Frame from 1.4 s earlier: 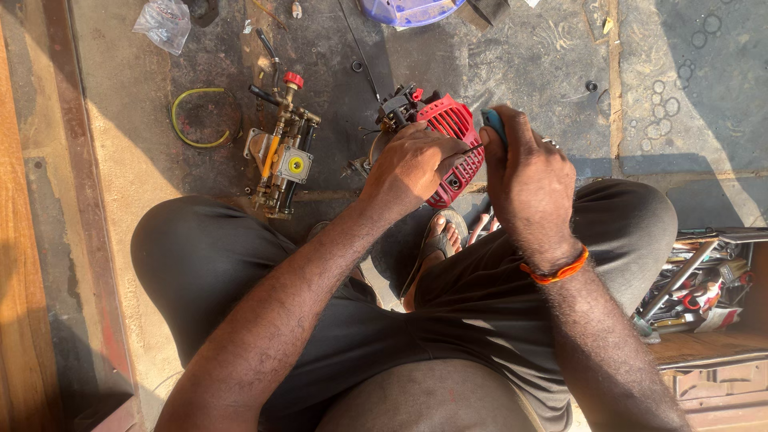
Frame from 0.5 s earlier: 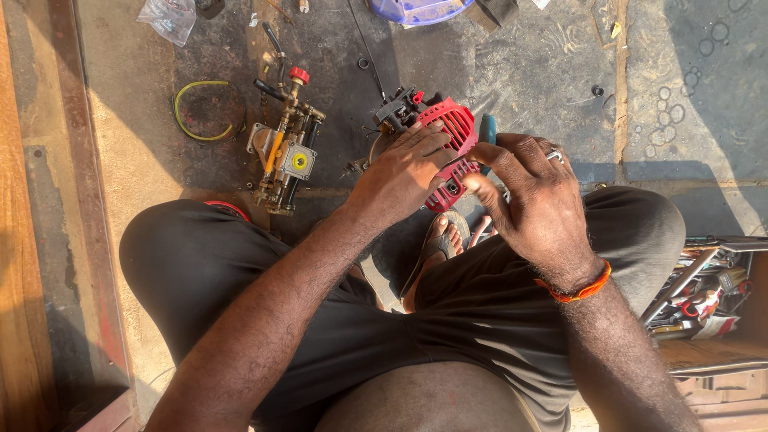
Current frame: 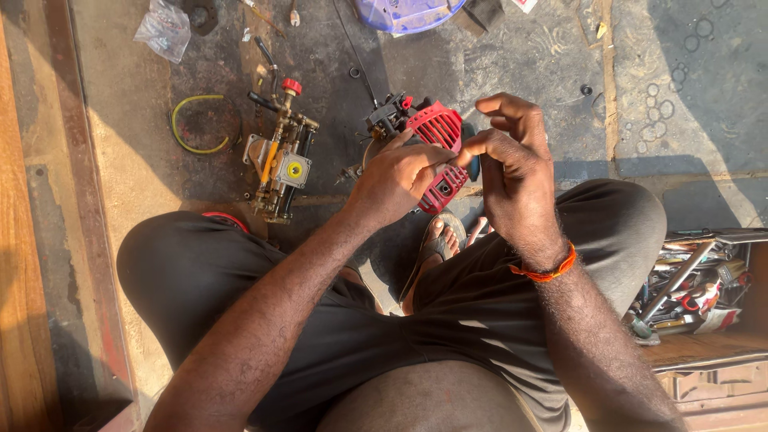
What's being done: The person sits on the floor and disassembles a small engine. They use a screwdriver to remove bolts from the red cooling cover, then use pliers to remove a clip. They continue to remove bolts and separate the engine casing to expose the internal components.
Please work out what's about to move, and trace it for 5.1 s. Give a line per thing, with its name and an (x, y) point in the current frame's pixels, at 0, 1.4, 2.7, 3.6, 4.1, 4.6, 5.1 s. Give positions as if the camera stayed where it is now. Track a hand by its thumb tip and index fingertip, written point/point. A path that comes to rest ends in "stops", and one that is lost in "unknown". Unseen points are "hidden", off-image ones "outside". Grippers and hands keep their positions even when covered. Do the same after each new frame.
teal T-handle screwdriver: (472, 156) (467, 149) (478, 156) (473, 154) (466, 145) (487, 143) (491, 146)
left hand: (436, 168)/(450, 156) (439, 170)/(451, 155) (432, 168)/(443, 159) (435, 170)/(431, 160) stops
right hand: (480, 148)/(459, 149) (472, 177)/(457, 180) (486, 151)/(493, 120) (477, 147)/(471, 143) (468, 151)/(478, 120) (495, 147)/(504, 119) (489, 154)/(509, 127)

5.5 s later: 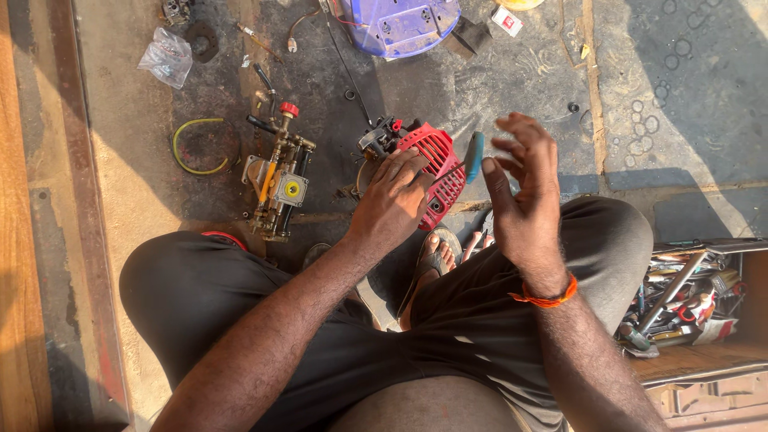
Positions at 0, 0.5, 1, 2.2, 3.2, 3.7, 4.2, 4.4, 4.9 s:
teal T-handle screwdriver: (473, 158) (476, 177) (473, 156) (483, 159) (502, 139) stops
left hand: (424, 191)/(425, 179) (426, 192)/(426, 176) (428, 184)/(428, 163) (426, 193)/(433, 167) stops
right hand: (485, 169)/(501, 127) (444, 191)/(454, 179) (444, 172)/(443, 155) (445, 173)/(446, 144) (465, 158)/(460, 154) stops

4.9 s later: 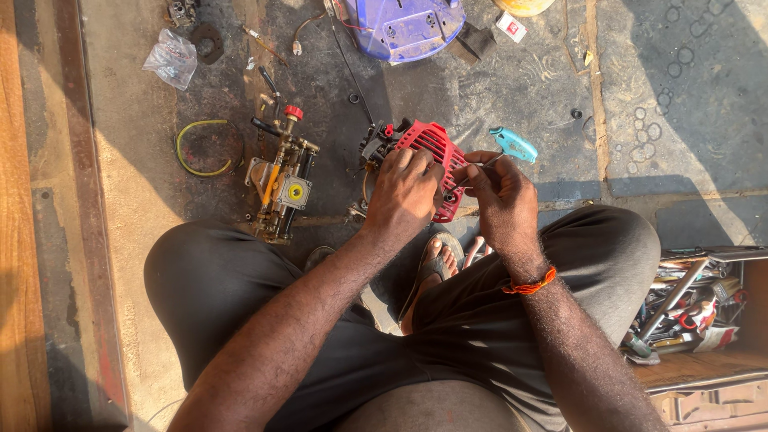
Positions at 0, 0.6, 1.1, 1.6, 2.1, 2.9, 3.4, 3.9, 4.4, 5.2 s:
teal T-handle screwdriver: (512, 145) (513, 145) (513, 145) (514, 145) (516, 145) (478, 148) (479, 143) (484, 143) (495, 145) (449, 184)
small metal engine: (392, 166) (392, 166) (390, 166) (391, 165) (390, 167) (408, 180) (408, 180) (408, 180) (408, 180) (409, 173)
left hand: (433, 186)/(434, 176) (439, 180)/(435, 170) (437, 175)/(432, 173) (432, 190)/(433, 173) (436, 174)/(439, 153) (392, 137)/(389, 137) (339, 207)/(329, 209) (324, 222)/(319, 224) (378, 141)/(367, 138) (431, 203)/(419, 147)
right hand: (473, 167)/(468, 161) (474, 166)/(470, 159) (475, 167)/(471, 161) (474, 165)/(470, 161) (477, 166)/(472, 161) (462, 181)/(470, 168) (466, 168)/(471, 166) (470, 167)/(475, 166) (487, 163)/(484, 166) (456, 205)/(467, 182)

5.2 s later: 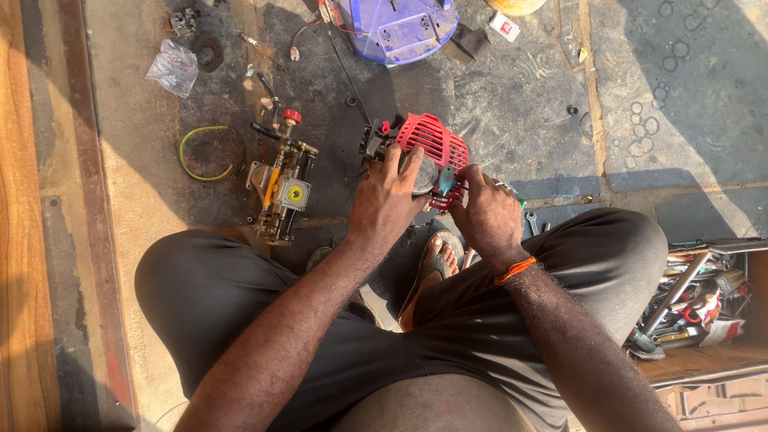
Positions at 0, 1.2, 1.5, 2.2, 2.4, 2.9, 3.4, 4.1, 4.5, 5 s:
teal T-handle screwdriver: (446, 182) (501, 153) (487, 156) (505, 116) (508, 123) (513, 153) (508, 157) (473, 180) (473, 173) (463, 167)
red vented engine cover: (436, 156) (438, 165) (438, 158) (434, 138) (434, 150) (451, 186) (445, 196) (438, 201) (436, 202) (428, 195)
small metal engine: (406, 172) (406, 174) (406, 173) (399, 158) (401, 165) (410, 190) (407, 196) (405, 188) (401, 189) (396, 194)
left hand: (428, 201)/(415, 146) (433, 207)/(414, 151) (422, 205)/(416, 142) (415, 192)/(419, 162) (421, 209)/(420, 177) (447, 284)/(432, 229) (422, 241)/(403, 254) (422, 207)/(412, 226) (414, 209)/(404, 227) (386, 199)/(369, 219)
right hand: (454, 202)/(464, 180) (487, 153)/(468, 160) (470, 154)/(451, 157) (491, 107)/(471, 103) (494, 116)/(470, 118) (493, 140)/(479, 154) (491, 149)/(472, 157) (459, 155)/(450, 157) (466, 162)/(459, 166) (460, 156)/(454, 158)

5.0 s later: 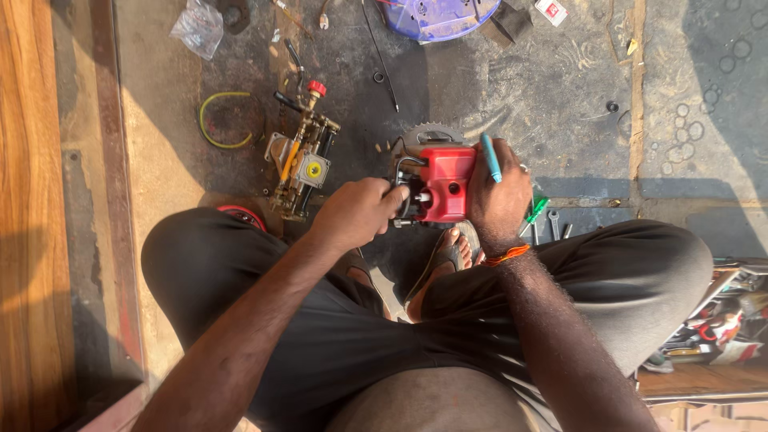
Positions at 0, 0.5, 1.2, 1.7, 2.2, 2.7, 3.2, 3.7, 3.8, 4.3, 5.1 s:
teal T-handle screwdriver: (491, 158) (513, 172) (516, 174) (517, 196) (528, 192) (560, 176) (551, 155) (552, 156) (551, 158) (543, 165) (652, 155)
red vented engine cover: (450, 185) (466, 179) (454, 190) (456, 189) (464, 189) (491, 195) (461, 202) (433, 207) (437, 205) (412, 240) (583, 115)
small metal engine: (418, 181) (421, 184) (419, 186) (419, 183) (414, 182) (407, 179) (408, 177) (414, 182) (412, 180) (432, 168) (441, 183)
left hand: (407, 185)/(387, 204) (434, 234)/(403, 129) (417, 204)/(405, 132) (419, 200)/(402, 146) (420, 198)/(402, 149) (414, 197)/(395, 142) (419, 193)/(399, 142) (418, 196)/(412, 133) (412, 187)/(414, 134) (400, 182)/(405, 157) (419, 165)/(405, 145)
right hand: (488, 147)/(482, 149) (470, 189)/(467, 175) (499, 178)/(483, 175) (495, 194)/(478, 185) (521, 186)/(505, 185) (546, 177)/(523, 183) (537, 153)/(509, 165) (541, 151)/(522, 156) (541, 155)/(522, 159) (536, 171)/(510, 178) (638, 118)/(616, 103)

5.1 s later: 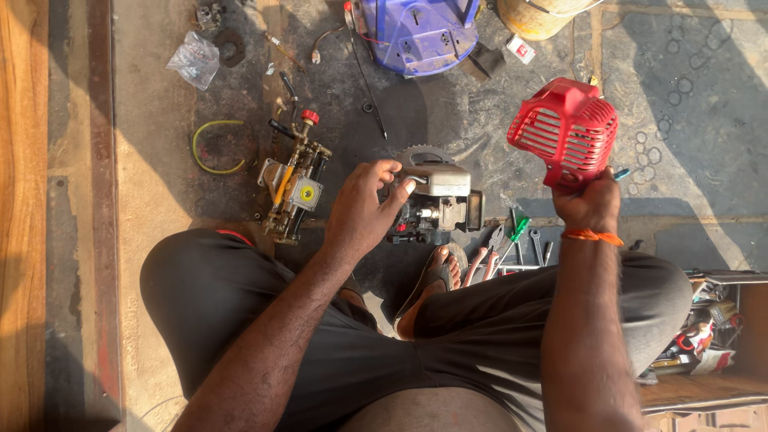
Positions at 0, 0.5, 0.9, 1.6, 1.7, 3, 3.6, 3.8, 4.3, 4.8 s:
teal T-handle screwdriver: (619, 175) (527, 209) (534, 220) hidden hidden hidden hidden hidden hidden hidden
red vented engine cover: (564, 130) (489, 188) (486, 195) stops
small metal engine: (432, 202) (441, 199) (440, 202) (436, 204) (436, 204) (441, 187) (441, 185) (442, 185) (444, 187) (444, 195)
pink-handled pliers: (486, 257) (486, 257) (486, 257) (499, 247) (494, 245) (474, 211) (444, 187) (443, 191) (450, 179) (462, 191)
left hand: (411, 186)/(396, 167) (444, 222)/(449, 201) (443, 219)/(450, 206) (409, 176)/(397, 160) (377, 159)/(368, 150) (433, 218)/(439, 133) (435, 210)/(441, 130) (426, 208)/(441, 132) (429, 217)/(447, 141) (445, 239)/(451, 157)
right hand: (604, 143)/(584, 130) (516, 207)/(495, 203) (517, 217)/(505, 222) (461, 247)/(493, 244) (463, 255)/(478, 253) (464, 248)/(427, 242) (451, 237)/(430, 239) (436, 234)/(413, 236) (441, 234)/(422, 262) (455, 255)/(449, 280)

